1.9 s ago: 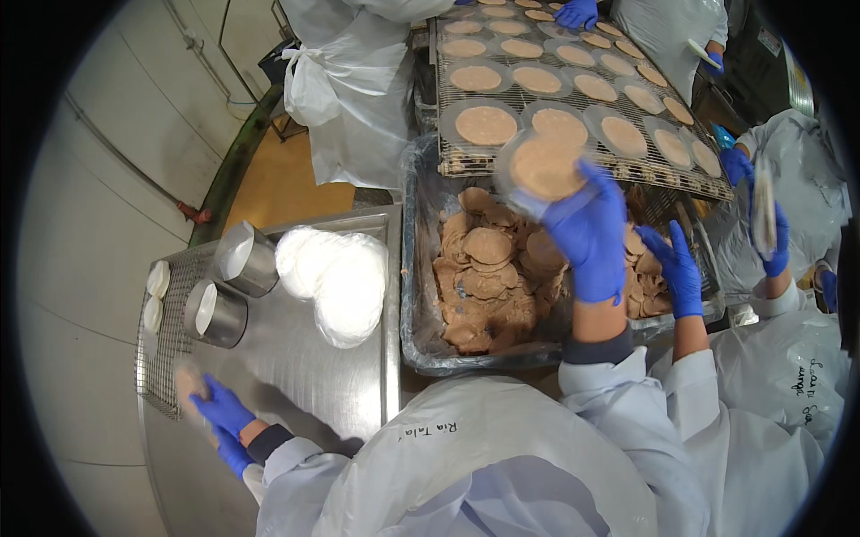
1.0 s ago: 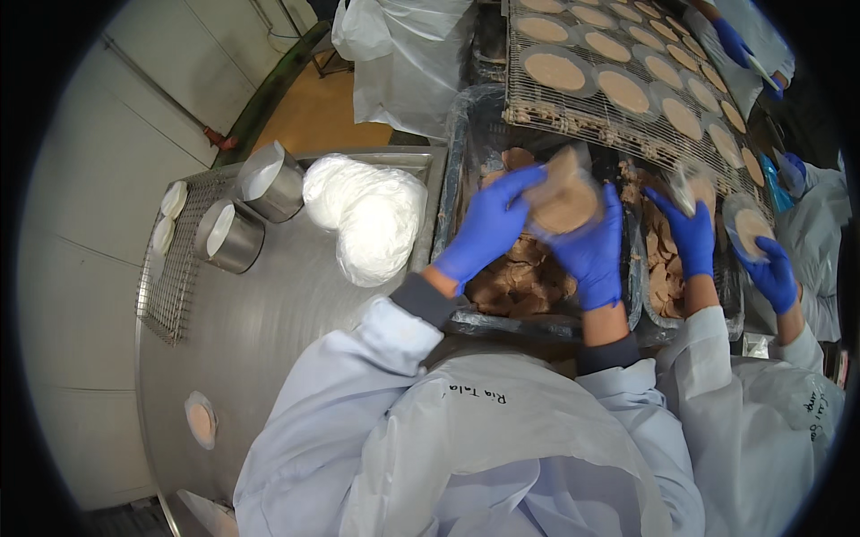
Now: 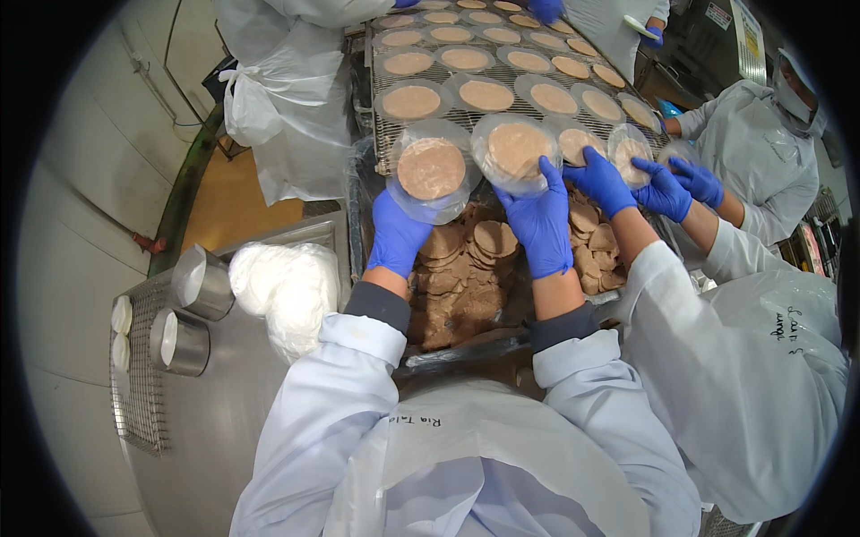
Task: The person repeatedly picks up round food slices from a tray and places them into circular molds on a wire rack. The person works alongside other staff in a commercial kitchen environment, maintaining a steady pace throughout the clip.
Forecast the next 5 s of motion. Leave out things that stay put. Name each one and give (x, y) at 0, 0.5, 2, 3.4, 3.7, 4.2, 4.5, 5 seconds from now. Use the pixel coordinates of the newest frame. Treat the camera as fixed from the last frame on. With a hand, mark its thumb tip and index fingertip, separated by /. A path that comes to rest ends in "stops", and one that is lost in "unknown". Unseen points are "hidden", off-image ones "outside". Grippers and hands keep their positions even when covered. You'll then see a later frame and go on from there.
patty stack on plastic liners: (517, 150) (402, 240) (222, 395) hidden hidden hidden hidden hidden
patty stack on plastic liners: hidden hidden (386, 215) (423, 187) (288, 267) (190, 472) stops
patty stack on plastic liners: hidden hidden hidden (504, 146) (526, 166) (497, 191) (503, 178) (536, 135)
left hand: (453, 195)/(425, 173) (382, 229)/(398, 214) (355, 191)/(391, 186) (417, 161)/(430, 154) (317, 249)/(328, 231) (246, 358)/(244, 358) (333, 228)/(346, 216) (362, 188)/(385, 170)
right hand: (545, 161)/(528, 152) (423, 204)/(423, 185) (549, 163)/(531, 152) (543, 163)/(521, 160) (543, 181)/(534, 169) (511, 199)/(499, 192) (538, 172)/(517, 164) (555, 151)/(547, 133)

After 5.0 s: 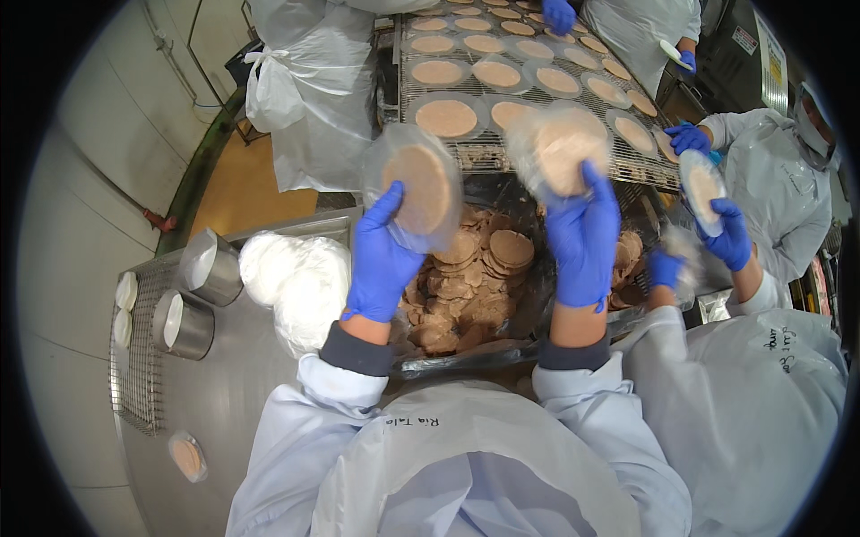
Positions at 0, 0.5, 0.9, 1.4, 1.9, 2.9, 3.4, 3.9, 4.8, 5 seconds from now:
patty stack on plastic liners: (564, 150) (531, 142) (538, 174) (313, 286) (195, 448) stops
patty stack on plastic liners: hidden hidden hidden (520, 129) (523, 152) (477, 215) (558, 187) (454, 241) (200, 383) (203, 424)
patty stack on plastic liners: hidden hidden hidden hidden hidden hidden hidden hidden (492, 225) (469, 215)
left hand: (388, 187)/(411, 171) (370, 201)/(397, 195) (429, 188)/(437, 179) (292, 299)/(301, 281) (384, 207)/(395, 195) (299, 265)/(305, 257) (470, 198)/(469, 171) (429, 217)/(448, 212) (228, 390)/(215, 382) (227, 407)/(217, 398)
right hand: (582, 169)/(575, 149) (570, 188)/(552, 182) (560, 178)/(545, 164) (439, 195)/(428, 188) (542, 162)/(522, 159) (529, 204)/(486, 194) (573, 190)/(564, 172) (534, 192)/(517, 183) (513, 219)/(499, 212) (504, 206)/(488, 199)

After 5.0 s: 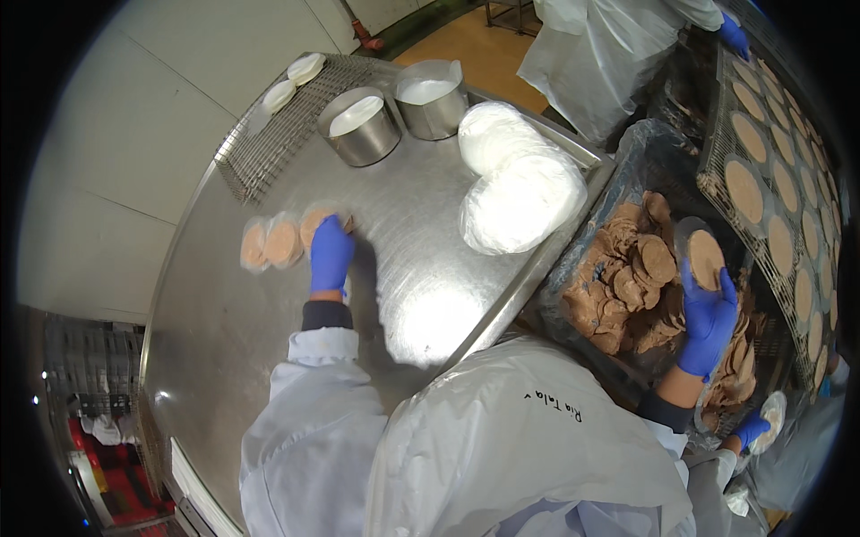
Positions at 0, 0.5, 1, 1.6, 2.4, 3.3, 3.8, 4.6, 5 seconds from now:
patty stack on plastic liners: (703, 258) (760, 249) (821, 249) (774, 262) (697, 245) (376, 167) (319, 185) stops
patty stack on plastic liners: hidden hidden hidden hidden hidden (733, 302) (758, 286) (685, 261) (746, 278)
left hand: (350, 224)/(345, 210) (711, 185)/(721, 192) (666, 163)/(680, 167) (635, 158)/(644, 157) (679, 227)/(683, 224) (387, 178)/(374, 162) (654, 212)/(651, 191) (525, 209)/(525, 194) (631, 181)/(638, 168)
right hand: (727, 277)/(717, 257) (741, 260)/(770, 239) (799, 252)/(816, 249) (780, 299)/(767, 257) (748, 285)/(746, 264) (734, 314)/(733, 298) (781, 292)/(773, 264) (701, 281)/(690, 253) (762, 287)/(752, 263)

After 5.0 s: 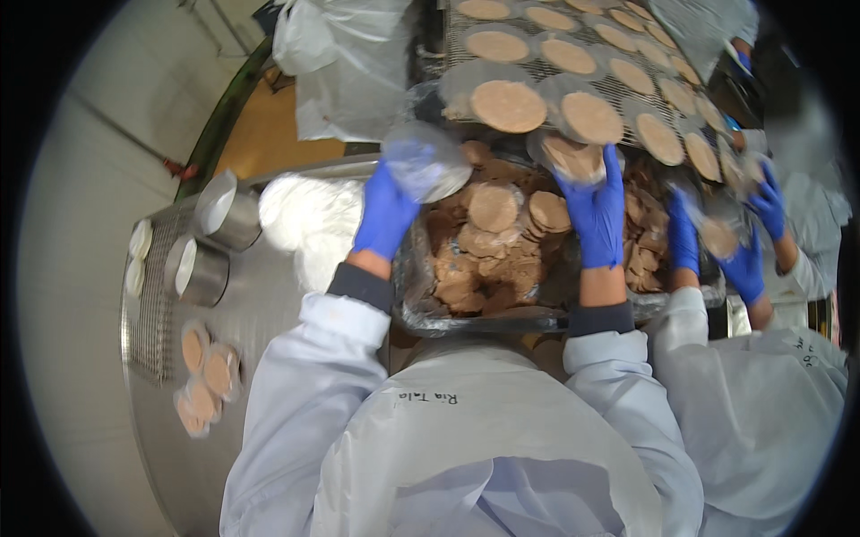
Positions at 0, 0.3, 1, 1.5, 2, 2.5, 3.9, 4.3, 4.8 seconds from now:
patty stack on plastic liners: (575, 157) (601, 157) (291, 304) (262, 363) (243, 407) (243, 407) (243, 407) (243, 407) hidden
patty stack on plastic liners: hidden hidden hidden (527, 131) (581, 235) (583, 216) (472, 152) (265, 355) (265, 355)
patty stack on plastic liners: hidden hidden hidden hidden hidden hidden (592, 151) (513, 165) (598, 136)
left hand: (412, 164)/(413, 147) (528, 160)/(510, 127) (302, 290)/(304, 275) (207, 293)/(197, 294) (331, 238)/(336, 231) (517, 146)/(505, 120) (454, 155)/(455, 144) (341, 277)/(340, 266) (487, 157)/(484, 138)
right hand: (604, 150)/(582, 136) (610, 157)/(603, 145) (590, 133)/(573, 137) (644, 144)/(633, 142) (639, 188)/(622, 179) (618, 146)/(595, 149) (602, 163)/(593, 150) (556, 166)/(546, 155) (608, 138)/(593, 129)

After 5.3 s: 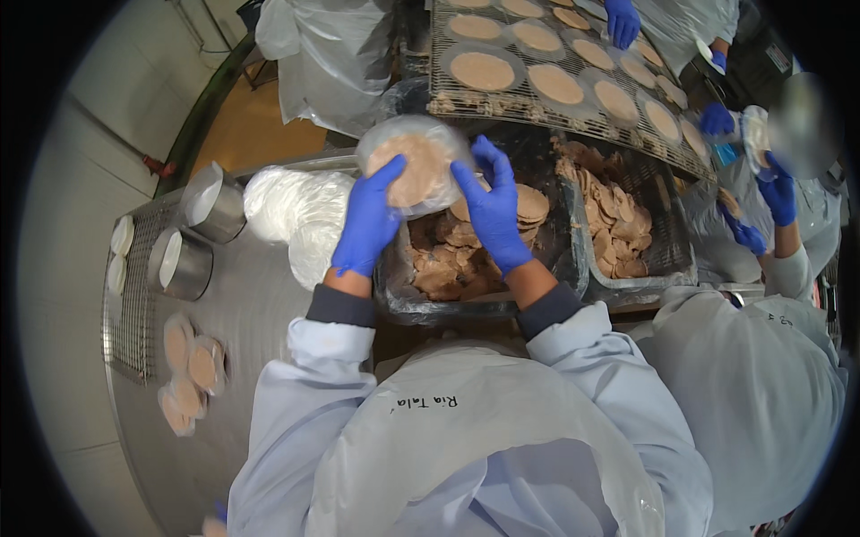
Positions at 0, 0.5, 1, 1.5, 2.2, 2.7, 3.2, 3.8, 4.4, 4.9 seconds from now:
patty stack on plastic liners: (414, 168) (405, 148) (473, 145) (453, 161) (249, 273) (208, 385) (208, 385) hidden hidden hidden
patty stack on plastic liners: hidden (511, 186) (562, 143) (555, 90) (524, 164) (418, 178) (453, 148) (204, 359) (204, 372) (204, 372)
patty stack on plastic liners: hidden hidden hidden hidden hidden hidden hidden (555, 97) (559, 147) (446, 182)
left hand: (394, 161)/(400, 152) (398, 135)/(428, 131) (441, 148)/(446, 136) (419, 144)/(444, 142) (269, 271)/(276, 257) (405, 169)/(416, 161) (447, 145)/(451, 136) (217, 317)/(219, 309) (474, 129)/(476, 122) (325, 260)/(325, 254)
right hand: (448, 177)/(471, 148) (528, 175)/(520, 170) (590, 143)/(582, 129) (594, 137)/(595, 137) (540, 161)/(530, 153) (445, 167)/(447, 151) (569, 135)/(573, 125) (539, 141)/(517, 135) (564, 159)/(551, 142) (471, 170)/(456, 159)

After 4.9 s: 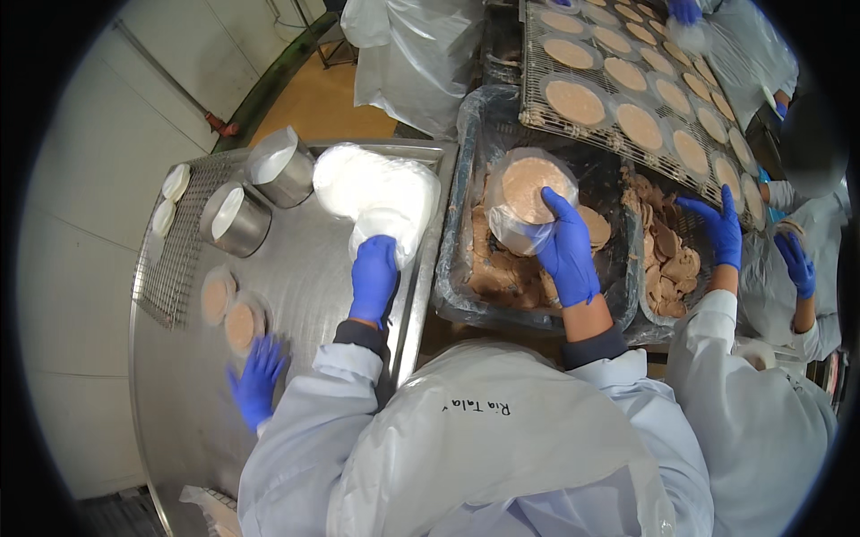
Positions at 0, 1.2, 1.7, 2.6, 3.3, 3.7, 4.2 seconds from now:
patty stack on plastic liners: (532, 192) (572, 178) (592, 136) (233, 341) stops
round patty on plastic liner: hidden hidden hidden (570, 110) (472, 127) (468, 181) (506, 165)
round patty on plastic liner: hidden hidden hidden (642, 131) (682, 96) (631, 125) (627, 149)
left hand: (390, 241)/(390, 236) (535, 158)/(546, 158) (563, 130)/(567, 126) (461, 173)/(473, 163) (444, 125)/(463, 117) (442, 161)/(464, 161) (492, 151)/(508, 146)
right hand: (553, 185)/(538, 171) (670, 167)/(638, 165) (666, 146)/(637, 139) (659, 151)/(646, 140) (657, 104)/(699, 96) (602, 193)/(580, 194) (650, 160)/(641, 146)

